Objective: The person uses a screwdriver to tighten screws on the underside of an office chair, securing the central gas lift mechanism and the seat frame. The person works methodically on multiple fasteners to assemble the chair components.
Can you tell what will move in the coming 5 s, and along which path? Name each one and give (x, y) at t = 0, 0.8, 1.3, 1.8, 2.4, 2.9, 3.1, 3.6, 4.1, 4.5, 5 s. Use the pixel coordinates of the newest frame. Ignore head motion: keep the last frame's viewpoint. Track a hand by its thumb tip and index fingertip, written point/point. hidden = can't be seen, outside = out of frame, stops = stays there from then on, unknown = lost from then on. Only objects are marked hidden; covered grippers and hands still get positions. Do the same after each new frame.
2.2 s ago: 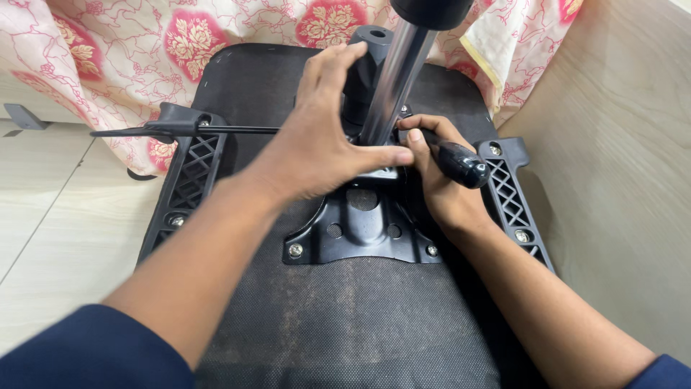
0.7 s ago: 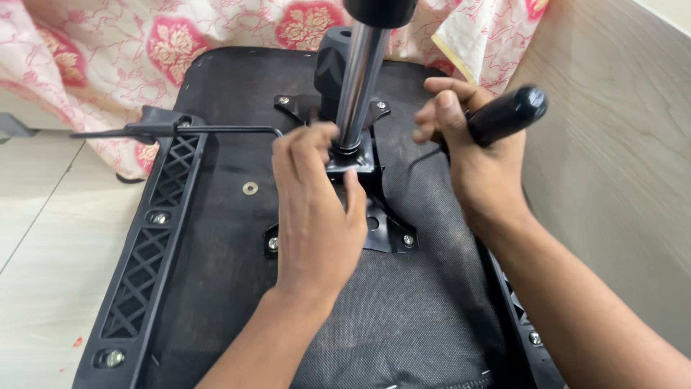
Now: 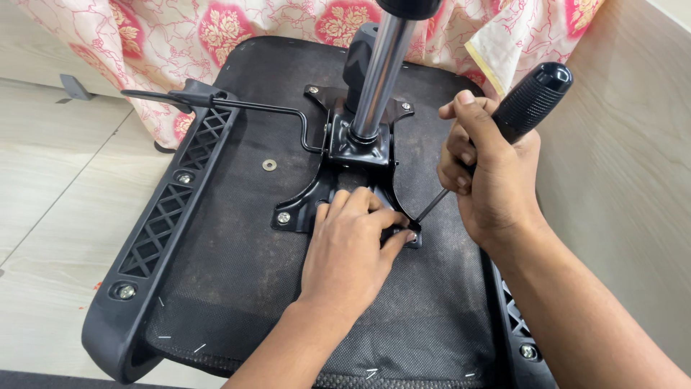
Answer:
black-handled screwdriver: (512, 119) (517, 124) (508, 120) (514, 133) (511, 125) (491, 134) (490, 133) (486, 126) (471, 130) (480, 134) (500, 146)
left hand: (410, 237)/(402, 224) (416, 245)/(407, 231) (421, 243)/(408, 240) (422, 244)/(405, 239) (416, 242)/(409, 235) (409, 242)/(406, 234) (412, 242)/(408, 234) (421, 237)/(409, 228) (418, 239)/(404, 232) (414, 240)/(407, 229) (416, 246)/(404, 232)
right hand: (466, 95)/(453, 112) (464, 100)/(447, 128) (454, 105)/(442, 131) (456, 115)/(446, 139) (465, 128)/(459, 131) (451, 167)/(449, 152) (465, 165)/(448, 148) (455, 169)/(445, 152) (438, 180)/(431, 152) (440, 174)/(445, 146) (450, 181)/(449, 174)

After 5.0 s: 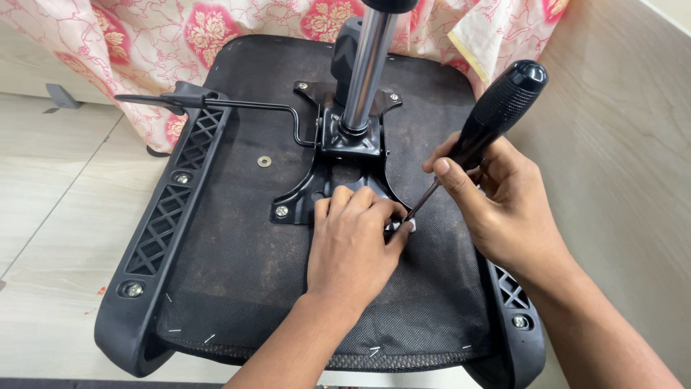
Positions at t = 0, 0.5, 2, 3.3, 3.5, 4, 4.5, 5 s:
black-handled screwdriver: (483, 128) (457, 130) (472, 122) (470, 115) (465, 121) (475, 126) (470, 123) (471, 121)
right hand: (437, 164)/(436, 157) (435, 172)/(422, 149) (451, 166)/(441, 136) (446, 160)/(452, 135) (442, 162)/(449, 130) (447, 165)/(444, 140) (454, 156)/(449, 122) (455, 169)/(449, 127)

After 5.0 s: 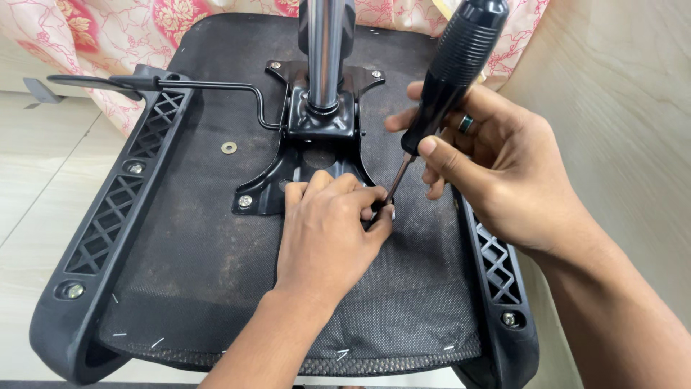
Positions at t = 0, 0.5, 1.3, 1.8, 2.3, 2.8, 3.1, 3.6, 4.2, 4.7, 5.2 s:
black-handled screwdriver: (443, 89) (445, 89) (441, 98) (453, 96) (433, 94) (443, 96) (449, 99) (457, 99) (433, 94) (433, 89) (423, 90)
right hand: (427, 148)/(419, 98) (433, 137)/(427, 102) (413, 150)/(422, 116) (423, 152)/(423, 79) (398, 148)/(413, 114) (394, 149)/(417, 135) (400, 145)/(411, 114) (417, 137)/(427, 116) (407, 145)/(411, 115) (409, 139)/(413, 113) (412, 136)/(410, 114)

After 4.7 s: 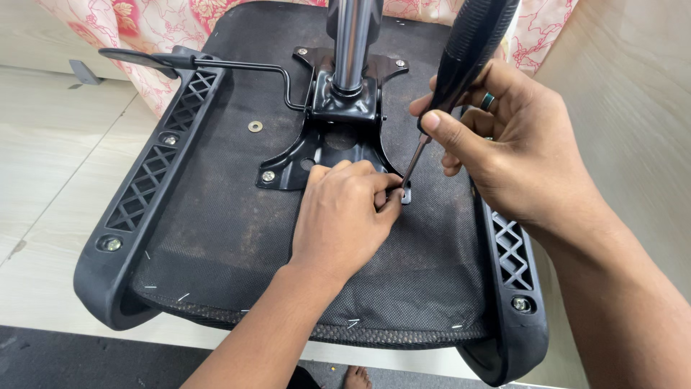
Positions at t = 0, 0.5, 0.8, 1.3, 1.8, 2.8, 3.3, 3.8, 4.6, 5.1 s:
right hand: (431, 120)/(436, 95) (433, 118)/(433, 96) (431, 121)/(431, 80) (417, 132)/(431, 94) (426, 133)/(429, 110) (442, 124)/(433, 95) (436, 113)/(428, 91) (423, 120)/(424, 67) (408, 128)/(423, 95) (426, 120)/(424, 104)

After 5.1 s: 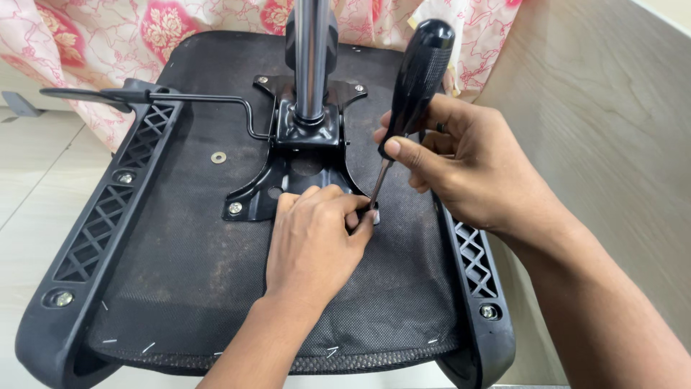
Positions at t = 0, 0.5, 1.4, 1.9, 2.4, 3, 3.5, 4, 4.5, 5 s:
black-handled screwdriver: (411, 99) (426, 104) (434, 113) (430, 106) (431, 103) (433, 104) (424, 107) (417, 100) stops
left hand: (372, 218)/(366, 205) (379, 217)/(370, 212) (379, 217)/(370, 211) (380, 217)/(370, 212) (377, 217)/(366, 222) (381, 218)/(367, 219) (381, 218)/(367, 221) (378, 221)/(367, 218) stops
right hand: (390, 146)/(387, 131) (393, 156)/(394, 127) (411, 151)/(404, 115) (398, 153)/(399, 144) (410, 140)/(394, 109) (405, 148)/(403, 136) (409, 153)/(393, 133) (393, 155)/(384, 146) (402, 152)/(386, 130) (393, 157)/(383, 144)

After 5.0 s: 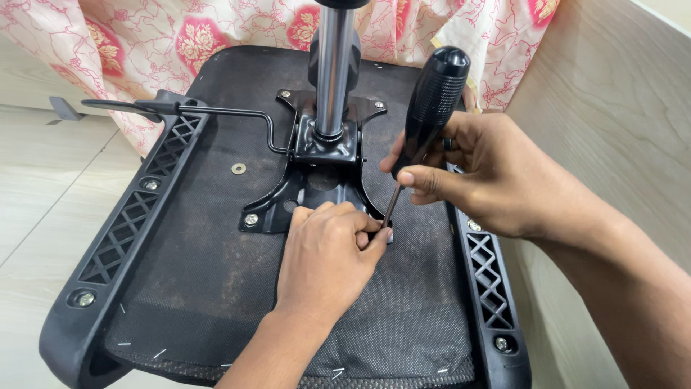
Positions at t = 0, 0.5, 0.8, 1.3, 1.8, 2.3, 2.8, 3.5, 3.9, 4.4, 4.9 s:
black-handled screwdriver: (424, 122) (403, 122) (405, 123) (425, 121) (445, 120) (438, 126) (453, 145) (446, 142) (409, 148) (414, 135) (407, 121)
right hand: (403, 175)/(394, 162) (378, 171)/(371, 146) (403, 165)/(385, 139) (401, 168)/(398, 150) (408, 163)/(420, 159) (412, 176)/(400, 163) (405, 195)/(395, 189) (401, 193)/(402, 192) (369, 195)/(358, 184) (379, 161)/(381, 156) (358, 124)/(394, 166)

